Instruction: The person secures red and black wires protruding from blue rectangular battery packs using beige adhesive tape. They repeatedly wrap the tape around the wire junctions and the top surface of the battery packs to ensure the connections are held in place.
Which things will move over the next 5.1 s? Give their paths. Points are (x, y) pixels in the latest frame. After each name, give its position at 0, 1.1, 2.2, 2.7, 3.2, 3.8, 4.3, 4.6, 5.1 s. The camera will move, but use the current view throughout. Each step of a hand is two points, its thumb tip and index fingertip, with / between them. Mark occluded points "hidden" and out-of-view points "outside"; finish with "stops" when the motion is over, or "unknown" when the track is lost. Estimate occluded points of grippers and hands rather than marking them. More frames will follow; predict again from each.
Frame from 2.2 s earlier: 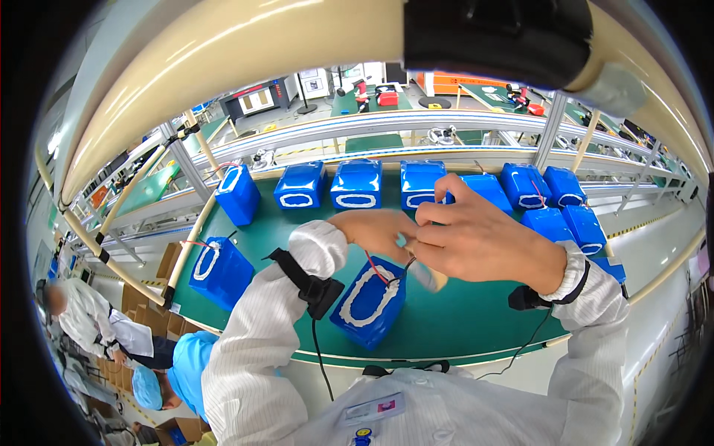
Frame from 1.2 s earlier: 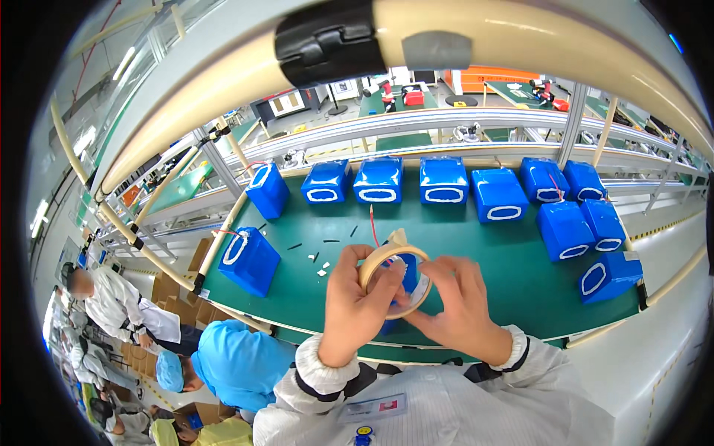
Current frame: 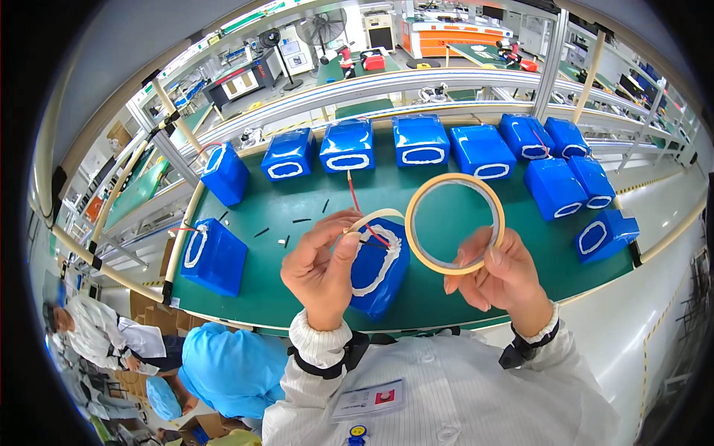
roll of beige masking tape: (454, 224) (428, 157) (429, 150) (456, 246) (429, 255) (430, 239) (434, 233) (443, 247) (419, 226)
left hand: (356, 236)/(347, 226) (387, 227)/(380, 212) (425, 222)/(407, 166) (393, 195)/(370, 170) (400, 210)/(384, 180) (406, 211)/(405, 192) (402, 206)/(401, 198) (401, 205)/(397, 201) (409, 220)/(406, 222)
right hand: (495, 246)/(464, 263) (460, 170)/(447, 179) (403, 129)/(383, 123) (477, 286)/(455, 276) (468, 206)/(446, 196) (417, 210)/(420, 206) (422, 205)/(418, 200) (422, 218)/(424, 200) (421, 216)/(416, 205)

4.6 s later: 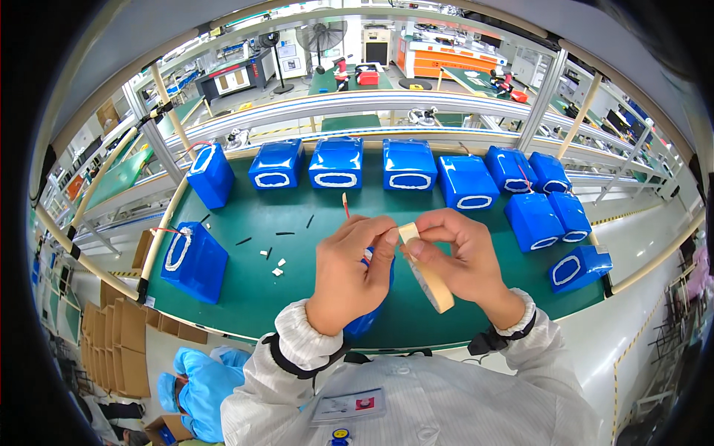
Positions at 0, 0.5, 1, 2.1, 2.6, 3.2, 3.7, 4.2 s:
roll of beige masking tape: (430, 277) (408, 254) (412, 269) (421, 266) (410, 245) (414, 247) (412, 251) (415, 253)
left hand: (393, 234)/(390, 229) (400, 249)/(396, 250) (396, 244)/(394, 243) (386, 237)/(385, 229) (384, 239)/(386, 234) (392, 247)/(388, 228) (385, 234)/(386, 221) (388, 240)/(388, 224)
right hand: (411, 247)/(415, 230) (409, 244)/(408, 235) (415, 254)/(411, 233) (405, 245)/(404, 201) (399, 243)/(397, 215) (401, 238)/(403, 229) (393, 236)/(396, 222) (398, 237)/(402, 225)

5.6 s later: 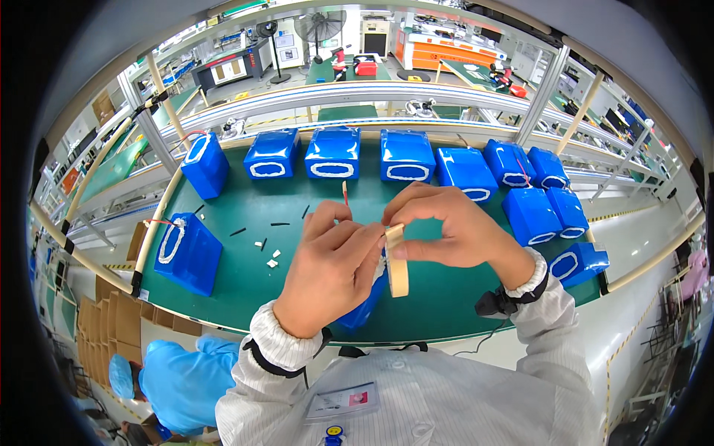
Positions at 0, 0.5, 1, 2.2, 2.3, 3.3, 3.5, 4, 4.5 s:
roll of beige masking tape: (397, 265) (416, 277) (403, 252) (401, 275) (402, 276) (358, 163) (347, 194) (376, 279) (449, 249)
left hand: (376, 244)/(379, 232) (387, 239)/(386, 230) (385, 247)/(388, 231) (377, 246)/(397, 217) (380, 248)/(405, 214) (340, 134)/(360, 119) (332, 159)/(356, 142) (382, 295)/(362, 229) (361, 249)/(356, 220)
right hand: (395, 254)/(395, 234) (401, 246)/(402, 229) (404, 234)/(408, 227) (411, 247)/(416, 238) (411, 246)/(415, 237) (403, 222)/(395, 211) (406, 232)/(403, 208) (361, 336)/(387, 276) (447, 299)/(449, 253)

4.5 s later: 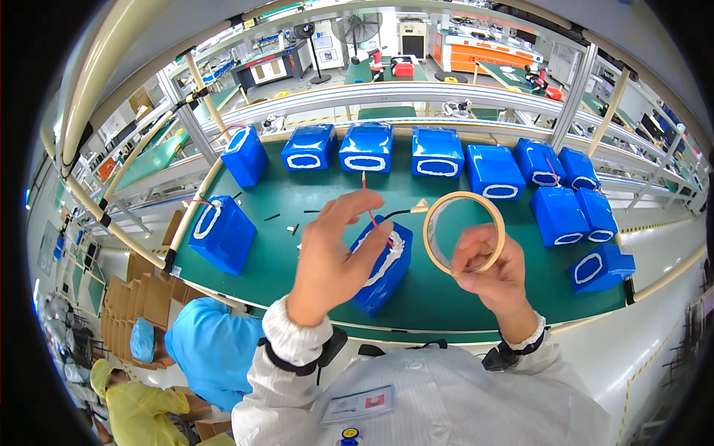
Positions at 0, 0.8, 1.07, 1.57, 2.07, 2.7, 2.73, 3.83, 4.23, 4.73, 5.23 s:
roll of beige masking tape: (464, 234) (434, 224) (434, 217) (425, 220) (436, 274) (418, 288) (414, 288) (423, 280) (457, 269) (456, 269) (424, 277)
left hand: (380, 229)/(377, 201) (362, 221)/(357, 209) (360, 219)/(359, 214) (381, 219)/(382, 208) (415, 246)/(415, 202) (413, 255)/(412, 244) (413, 255)/(411, 244) (407, 227)/(400, 222) (416, 232)/(409, 232) (421, 250)/(418, 247) (414, 234)/(406, 241)
right hand: (459, 284)/(463, 238) (459, 267)/(448, 204) (473, 247)/(452, 197) (443, 238)/(438, 207) (436, 258)/(446, 239) (431, 264)/(438, 245) (430, 265)/(438, 244) (406, 249)/(415, 242) (428, 253)/(434, 248) (442, 259)/(442, 248) (426, 252)/(431, 238)

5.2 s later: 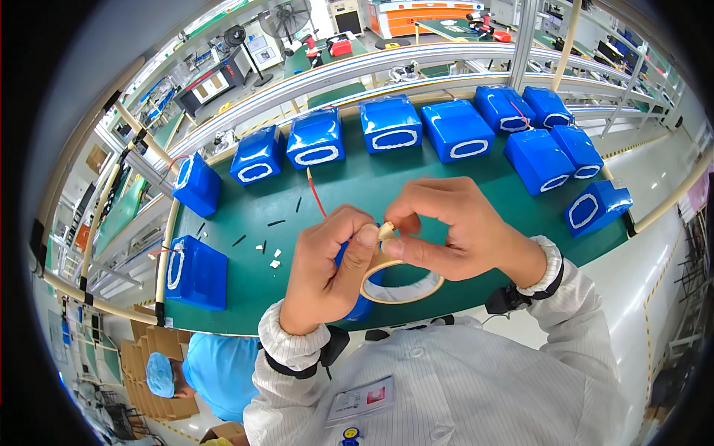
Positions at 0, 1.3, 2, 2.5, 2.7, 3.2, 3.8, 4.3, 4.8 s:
roll of beige masking tape: (402, 279) (397, 276) (398, 258) (388, 256) (381, 222) (405, 165) (367, 193) (313, 239) (350, 178)
left hand: (377, 234)/(371, 240) (381, 236)/(375, 254) (377, 235)/(371, 233) (361, 225)/(359, 225) (360, 224)/(360, 222) (373, 238)/(370, 235) (383, 245)/(391, 234) (354, 238)/(366, 221) (339, 214)/(336, 203)
right hand: (396, 251)/(397, 232) (395, 250)/(397, 235) (401, 235)/(404, 219) (374, 257)/(381, 206) (376, 251)/(386, 192) (393, 217)/(402, 203) (392, 220)/(393, 206) (349, 220)/(346, 213) (363, 227)/(365, 202)

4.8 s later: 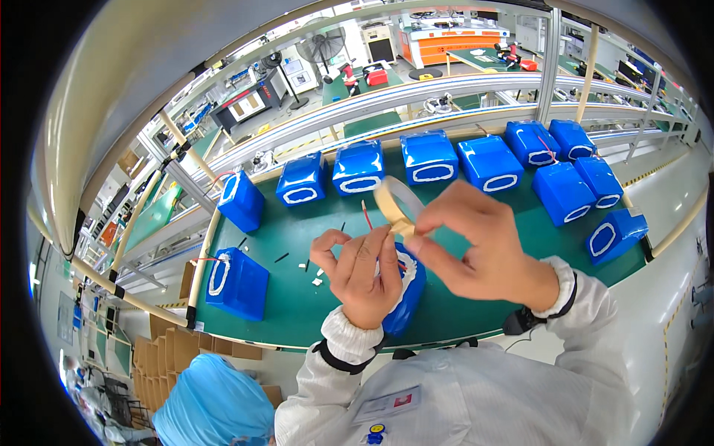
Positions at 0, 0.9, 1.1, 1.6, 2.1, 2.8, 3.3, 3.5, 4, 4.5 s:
roll of beige masking tape: (402, 209) (429, 245) (436, 242) (465, 275) (441, 251) (400, 240) (450, 210) (451, 220) (447, 244) (443, 250)
left hand: (388, 239)/(387, 230) (408, 248)/(408, 243) (412, 250)/(410, 243) (425, 251)/(426, 239) (423, 251)/(425, 241) (397, 262)/(391, 251) (402, 249)/(401, 236) (403, 249)/(406, 233) (408, 250)/(410, 242) (403, 254)/(394, 245)
right hand: (413, 251)/(416, 230) (430, 253)/(433, 244) (435, 254)/(446, 246) (456, 248)/(460, 242) (449, 246)/(449, 241) (404, 259)/(404, 241) (427, 245)/(438, 241) (436, 252)/(441, 245) (434, 251)/(429, 244) (425, 254)/(429, 246)

